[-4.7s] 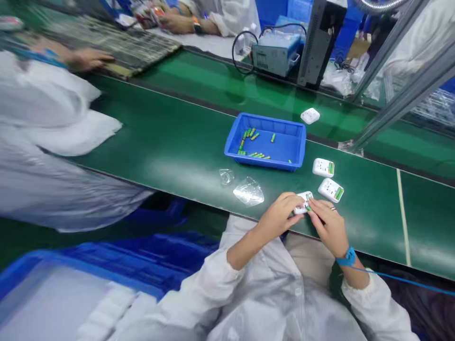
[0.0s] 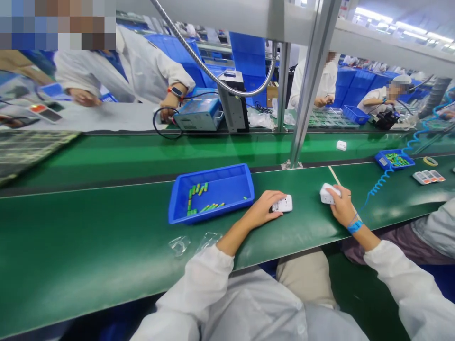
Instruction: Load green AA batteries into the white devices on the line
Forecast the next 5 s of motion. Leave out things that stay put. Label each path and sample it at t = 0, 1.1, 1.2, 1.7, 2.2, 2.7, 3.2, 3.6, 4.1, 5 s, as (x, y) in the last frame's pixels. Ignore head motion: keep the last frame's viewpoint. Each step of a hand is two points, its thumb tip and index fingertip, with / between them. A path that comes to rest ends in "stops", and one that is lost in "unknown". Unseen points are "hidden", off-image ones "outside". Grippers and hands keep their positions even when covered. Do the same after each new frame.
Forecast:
white device with orange-trimmed display: (326, 196) (331, 178) (331, 178) (331, 178) (331, 178) (329, 178) (331, 176) (331, 179) (333, 176) (338, 173)
white device with orange-trimmed display: (331, 191) (348, 172) (347, 171) (345, 170) (342, 168) stops
white device with orange-trimmed display: (282, 204) (280, 205) (280, 205) (275, 210) (274, 210) (271, 215) (273, 211) (279, 210) (282, 209) (283, 207)
right hand: (334, 202)/(325, 189) (346, 179)/(350, 165) (346, 179)/(348, 165) (345, 174)/(347, 164) (344, 175)/(343, 163) (329, 185)/(326, 173) (331, 177)/(328, 173) (331, 181)/(334, 173) (336, 184)/(330, 171) (346, 170)/(341, 165)

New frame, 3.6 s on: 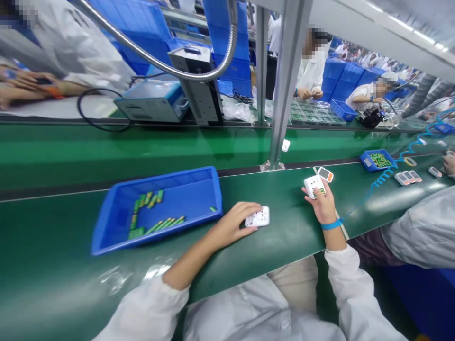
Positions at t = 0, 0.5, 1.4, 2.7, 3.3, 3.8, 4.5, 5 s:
white device with orange-trimmed display: (314, 186) (317, 180) (322, 177) (308, 185) (308, 185) (313, 179) (316, 173) (346, 183)
white device with orange-trimmed display: (325, 174) (325, 174) (325, 174) (325, 174) (325, 174) (325, 174) (336, 176) (360, 182)
white device with orange-trimmed display: (257, 217) (264, 214) (264, 212) (260, 217) (260, 217) (259, 218) (269, 215) (266, 216)
right hand: (313, 189)/(318, 178) (319, 189)/(314, 174) (330, 174)/(326, 168) (312, 186)/(310, 178) (308, 190)/(310, 178) (314, 187)/(317, 174) (311, 176)/(317, 168) (340, 183)/(343, 177)

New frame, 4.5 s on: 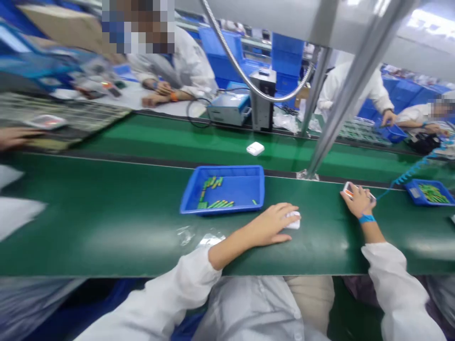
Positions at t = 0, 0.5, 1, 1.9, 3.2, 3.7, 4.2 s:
white device with orange-trimmed display: (348, 190) (381, 208) stops
white device with orange-trimmed display: (370, 198) (399, 211) (403, 214) stops
white device with orange-trimmed display: (292, 220) (290, 220) (287, 219) (307, 219) hidden hidden (291, 205)
white device with orange-trimmed display: (255, 149) hidden hidden (291, 212) hidden hidden hidden
right hand: (342, 191)/(349, 185) (373, 207)/(378, 201) (289, 229)/(281, 219) (299, 227)/(298, 210) (218, 191)/(220, 190) (216, 190)/(222, 191) (216, 188)/(216, 186)

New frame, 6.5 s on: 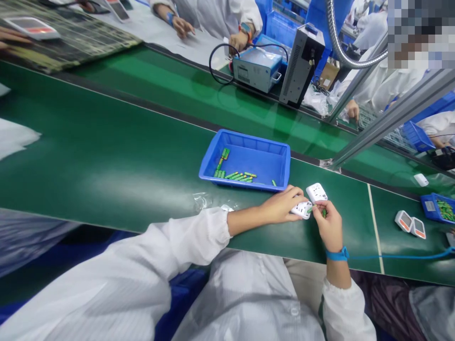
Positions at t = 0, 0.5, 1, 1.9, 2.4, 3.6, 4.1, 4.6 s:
white device with orange-trimmed display: (302, 209) (301, 209) (302, 208) (301, 211) (303, 211) (317, 229) (321, 229) (384, 227)
green AA batteries: (314, 208) (310, 209) (313, 213) (310, 214) (309, 212) (316, 233) (319, 230) hidden
left hand: (301, 219)/(308, 204) (301, 219)/(307, 204) (301, 219)/(307, 202) (301, 220)/(307, 206) (301, 223)/(308, 206) (303, 234)/(317, 222) (302, 232)/(314, 223) (303, 212)/(313, 202)
right hand: (313, 207)/(314, 206) (311, 213)/(306, 205) (315, 222)/(314, 203) (306, 215)/(308, 206) (310, 230)/(309, 218) (316, 233)/(315, 215) (317, 234)/(316, 216) (383, 233)/(384, 224)

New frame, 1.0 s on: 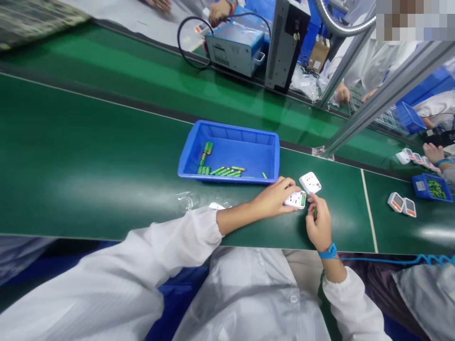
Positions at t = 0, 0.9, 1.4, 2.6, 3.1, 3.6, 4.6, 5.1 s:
white device with orange-trimmed display: (310, 183) (310, 183) (310, 183) (310, 183) (310, 183) (309, 188) (295, 202) (293, 196)
white device with orange-trimmed display: (296, 199) (295, 202) (296, 202) (311, 219) (315, 219) (377, 210) (394, 202) (394, 202)
white device with orange-trimmed display: (403, 157) (403, 157) (403, 157) (403, 157) (403, 157) (403, 157) (350, 142) (343, 148)
green AA batteries: (307, 203) (304, 204) (303, 202) (310, 222) (313, 219) hidden hidden hidden
left hand: (295, 209)/(301, 193) (295, 211)/(301, 196) (295, 213)/(302, 196) (298, 225)/(311, 212) (296, 223)/(308, 213) (297, 203)/(307, 192) (291, 215)/(297, 197) (291, 207)/(299, 189)
right hand: (309, 212)/(307, 193) (300, 205)/(301, 196) (304, 219)/(303, 208) (311, 223)/(309, 205) (311, 224)/(310, 206) (376, 216)/(377, 207) (346, 147)/(353, 147) (336, 152)/(346, 146)

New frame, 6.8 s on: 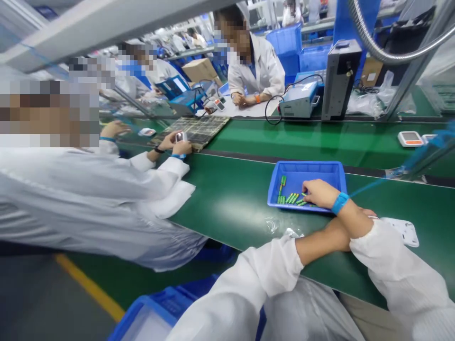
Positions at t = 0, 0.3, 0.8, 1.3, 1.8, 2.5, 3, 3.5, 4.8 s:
white device with orange-trimmed display: hidden hidden hidden (364, 228) (369, 223) (368, 225) (366, 224) (368, 227) (369, 219)
green AA batteries: (302, 201) (298, 204) (300, 203) (310, 181) (378, 225) (371, 222) (373, 221) hidden (373, 220)
left hand: (369, 238)/(377, 222) (368, 240)/(378, 222) (364, 234)/(373, 222) (368, 240)/(375, 218) (364, 237)/(372, 203) (365, 236)/(372, 203) (369, 237)/(377, 210) (372, 237)/(373, 222) (365, 234)/(372, 204)
right hand: (303, 201)/(302, 195) (303, 203)/(300, 200) (307, 203)/(303, 202) (316, 186)/(310, 183) (387, 232)/(382, 230) (377, 238)/(364, 225) (378, 223)/(363, 210) (328, 200)/(322, 194) (384, 220)/(372, 214)

